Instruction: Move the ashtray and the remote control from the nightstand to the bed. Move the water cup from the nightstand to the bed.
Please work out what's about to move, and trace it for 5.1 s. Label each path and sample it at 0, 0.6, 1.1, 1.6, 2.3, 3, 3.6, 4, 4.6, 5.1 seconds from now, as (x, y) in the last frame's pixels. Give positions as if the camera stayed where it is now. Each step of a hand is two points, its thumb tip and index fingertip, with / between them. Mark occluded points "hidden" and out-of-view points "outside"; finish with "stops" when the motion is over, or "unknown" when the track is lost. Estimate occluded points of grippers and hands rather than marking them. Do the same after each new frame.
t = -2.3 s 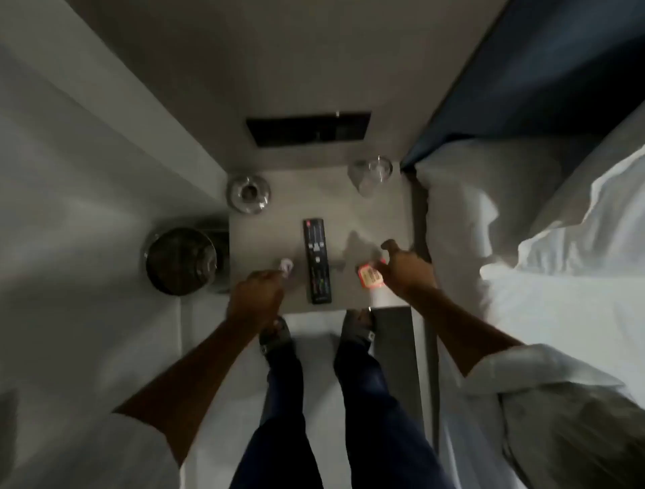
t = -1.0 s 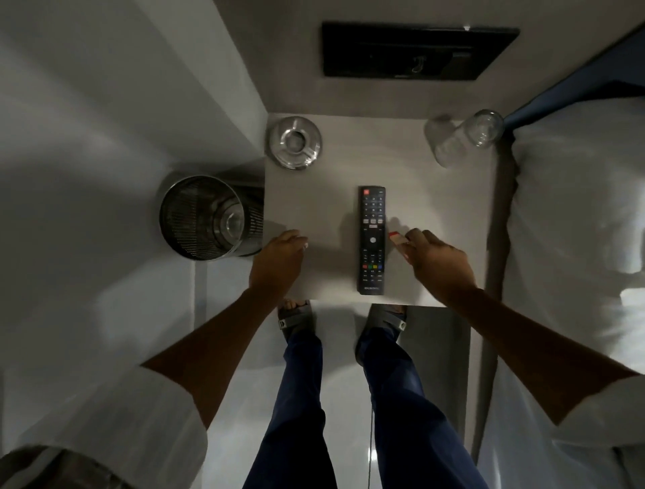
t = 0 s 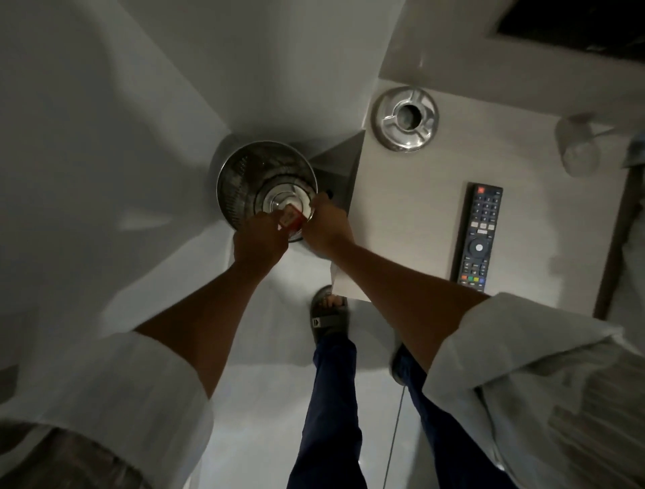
round metal ashtray: (405, 119) (405, 119) (415, 128) (481, 198) outside outside stops
black remote control: (479, 243) (476, 238) (489, 249) outside outside outside stops
clear drinking glass: (605, 154) (605, 154) (605, 154) (605, 154) (605, 154) (605, 154) (617, 147) (620, 267) outside outside
left hand: (282, 223)/(275, 219) (427, 174)/(436, 118) (419, 160)/(426, 117) (494, 229)/(495, 179) outside outside (538, 228)/(566, 165) (605, 286)/(613, 224) outside outside
right hand: (301, 217)/(310, 204) (467, 256)/(497, 230) (477, 275)/(513, 238) (629, 355)/outside outside outside (627, 164)/(639, 115) outside outside outside

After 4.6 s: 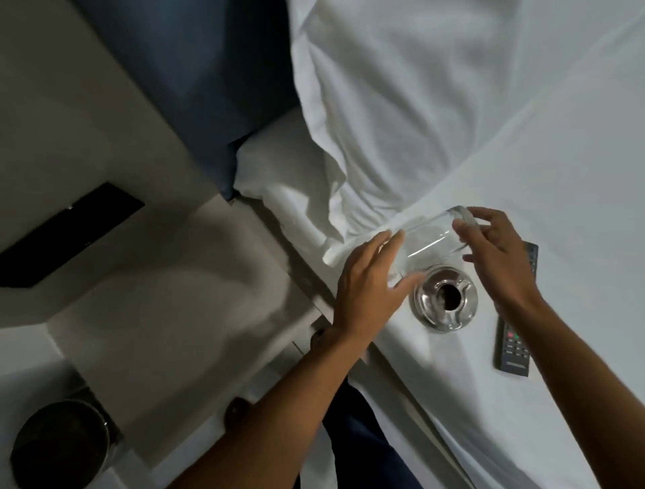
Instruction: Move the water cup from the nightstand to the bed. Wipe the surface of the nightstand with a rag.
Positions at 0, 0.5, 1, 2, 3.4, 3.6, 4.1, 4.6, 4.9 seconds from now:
blue rag: hidden hidden hidden outside (250, 302) (238, 270) (265, 326) (258, 323) (250, 259)
left hand: (420, 276)/(396, 236) (397, 281)/(386, 239) (179, 381)/(150, 337) outside (183, 382)/(159, 365) stops
right hand: (459, 219)/(463, 209) (467, 217)/(486, 203) (277, 296)/(297, 255) outside (246, 313)/(248, 284) (230, 280)/(235, 251) (255, 344)/(255, 314) (245, 343)/(248, 310) (235, 268)/(251, 238)

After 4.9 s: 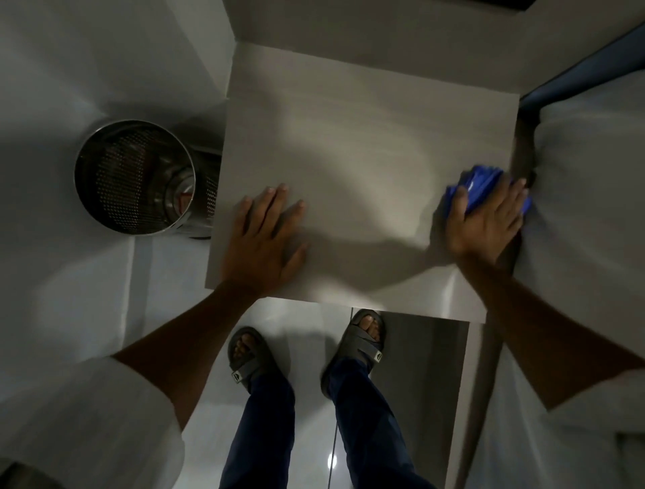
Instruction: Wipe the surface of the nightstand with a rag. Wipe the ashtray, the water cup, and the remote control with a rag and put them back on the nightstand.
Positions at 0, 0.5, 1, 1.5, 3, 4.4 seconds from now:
round metal ashtray: hidden hidden hidden hidden outside (273, 195)
blue rag: (485, 198) (339, 96) (254, 224) (413, 273) outside (359, 282)
left hand: (303, 241)/(297, 200) (301, 242)/(296, 200) (217, 266)/(199, 230) (278, 287)/(259, 247) outside (243, 209)/(265, 172)
right hand: (464, 190)/(507, 178) (316, 106)/(336, 69) (234, 244)/(240, 205) (405, 268)/(425, 245) outside (369, 310)/(363, 259)

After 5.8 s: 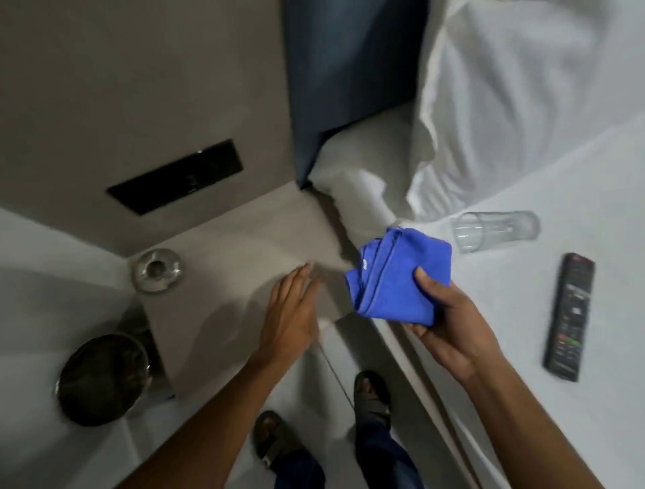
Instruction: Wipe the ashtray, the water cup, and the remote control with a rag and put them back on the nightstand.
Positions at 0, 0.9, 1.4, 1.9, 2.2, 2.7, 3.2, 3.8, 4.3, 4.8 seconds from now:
black remote control: (569, 317) (569, 317) (569, 317) (569, 317) (569, 317) (569, 317) (569, 317) (569, 317) (569, 317) (583, 313)
clear drinking glass: (496, 230) (448, 259) (286, 290) (201, 323) (201, 343) (261, 318) (278, 247) (277, 193) stops
blue rag: (400, 276) (485, 255) (309, 316) (210, 338) (215, 330) (278, 347) (346, 269) (382, 277) (439, 251) outside
left hand: (307, 311)/(322, 277) (459, 251)/(449, 251) (286, 275)/(285, 271) (171, 307)/(210, 300) (192, 327)/(208, 318) (264, 307)/(247, 293) (291, 255)/(267, 239) (288, 200)/(261, 186) (372, 289)/(370, 262) (594, 346)/(574, 306)
right hand: (416, 269)/(398, 254) (486, 256)/(489, 224) (308, 329)/(304, 284) (206, 359)/(208, 314) (216, 331)/(203, 294) (279, 342)/(277, 311) (361, 253)/(348, 252) (399, 261)/(385, 261) (440, 254)/(447, 236) outside

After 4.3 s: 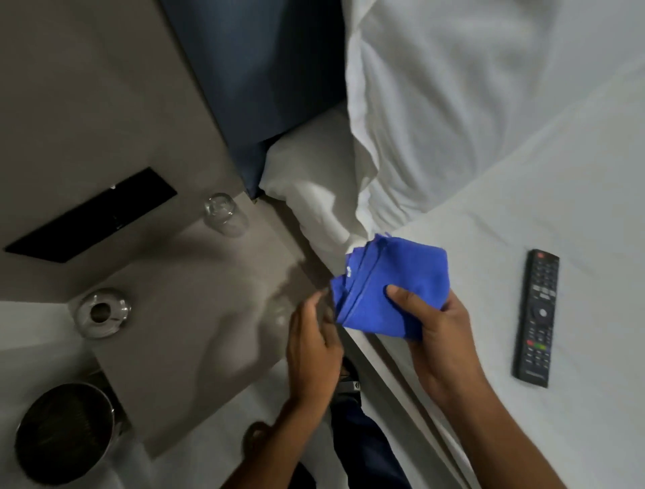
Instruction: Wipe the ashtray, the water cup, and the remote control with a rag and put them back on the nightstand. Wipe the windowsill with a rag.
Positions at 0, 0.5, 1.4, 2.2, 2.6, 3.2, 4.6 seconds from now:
black remote control: (537, 318) (551, 319) (271, 317) (138, 389) (145, 367) (195, 331) outside
blue rag: (390, 286) (623, 281) (272, 336) (191, 325) (210, 396) (295, 362) outside
left hand: (329, 321)/(324, 292) (561, 355)/(539, 314) (270, 343)/(279, 321) (169, 415)/(169, 377) (174, 391)/(146, 363) (222, 339)/(197, 348) outside
right hand: (390, 292)/(397, 268) (627, 312)/(635, 272) (296, 370)/(262, 327) (193, 319)/(156, 309) (204, 394)/(191, 392) (295, 353)/(298, 347) outside

